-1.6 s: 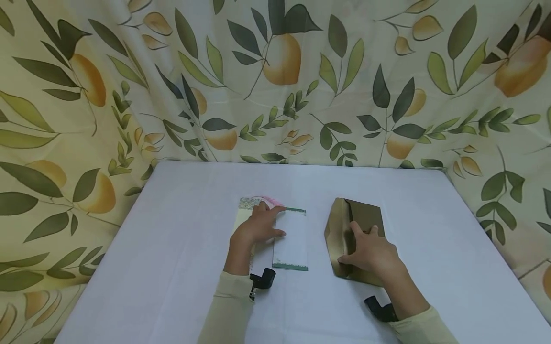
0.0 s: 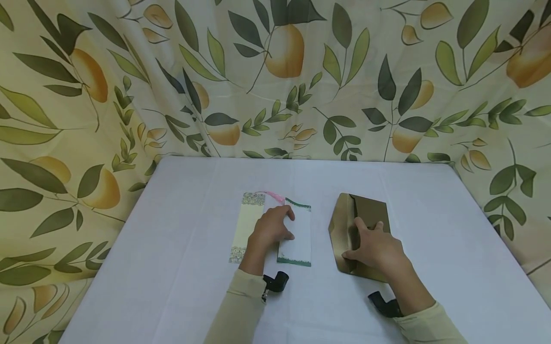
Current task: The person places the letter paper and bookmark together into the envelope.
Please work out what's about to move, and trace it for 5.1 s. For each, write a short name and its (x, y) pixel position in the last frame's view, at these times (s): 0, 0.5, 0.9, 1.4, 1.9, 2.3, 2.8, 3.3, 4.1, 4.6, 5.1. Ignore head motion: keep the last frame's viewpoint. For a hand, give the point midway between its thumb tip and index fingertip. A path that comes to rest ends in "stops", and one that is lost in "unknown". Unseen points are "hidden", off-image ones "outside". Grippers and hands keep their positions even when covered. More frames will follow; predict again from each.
gold-brown envelope: (361, 236) (360, 237) (356, 237) (356, 237) (352, 237) (351, 236) (352, 236) (349, 236) (346, 236) stops
white letter paper with green edges: (296, 233) (297, 233) (298, 232) (307, 220) (319, 225) (320, 224) (329, 228) (332, 230) stops
left hand: (303, 229) (304, 225) (303, 223) (310, 216) (321, 223) (322, 222) (331, 227) (337, 227) (339, 226) (344, 229) (347, 229)
right hand: (360, 237) (360, 238) (356, 239) (356, 239) (349, 240) (348, 239) (346, 237) (344, 237) (341, 237) stops

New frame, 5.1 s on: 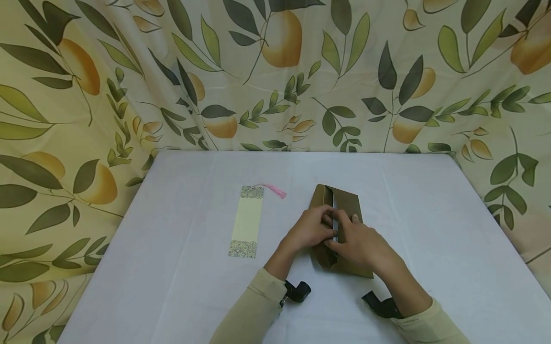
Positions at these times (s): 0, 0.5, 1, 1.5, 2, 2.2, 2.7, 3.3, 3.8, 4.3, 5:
left hand: (346, 222) (347, 221) (339, 218) (321, 210) (298, 204) (289, 202) (263, 200) (254, 201) (264, 205) (264, 207) (263, 201)

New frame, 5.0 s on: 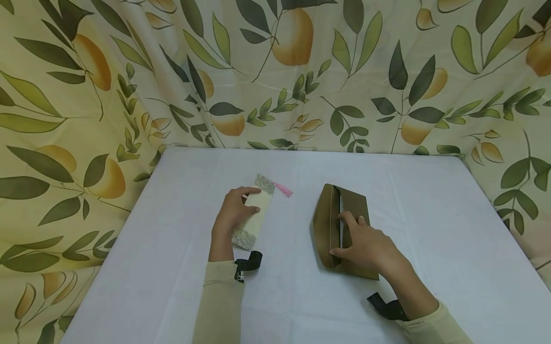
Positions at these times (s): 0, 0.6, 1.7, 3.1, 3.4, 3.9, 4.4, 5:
cream bookmark with pink tassel: (255, 211) (252, 193) (266, 179) (283, 196) (294, 204) (308, 213) (317, 217) (321, 221)
left hand: (269, 199) (264, 180) (273, 173) (291, 193) (303, 202) (317, 210) (325, 212) (327, 216)

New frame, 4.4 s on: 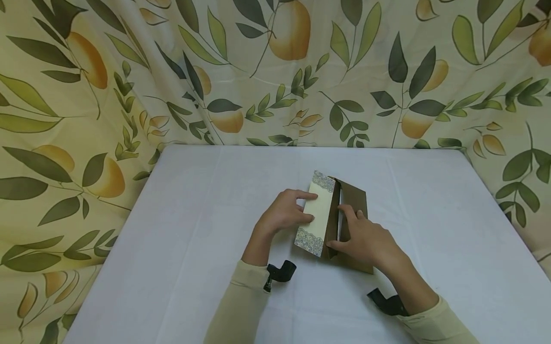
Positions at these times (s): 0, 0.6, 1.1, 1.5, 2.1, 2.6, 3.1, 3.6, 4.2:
cream bookmark with pink tassel: (316, 214) (320, 217) (326, 217) (328, 218) (330, 219) (331, 221) (330, 221) (331, 221) (323, 227)
left hand: (325, 208) (327, 212) (335, 211) (338, 210) (345, 212) (344, 208) (340, 207) (313, 198) (317, 206)

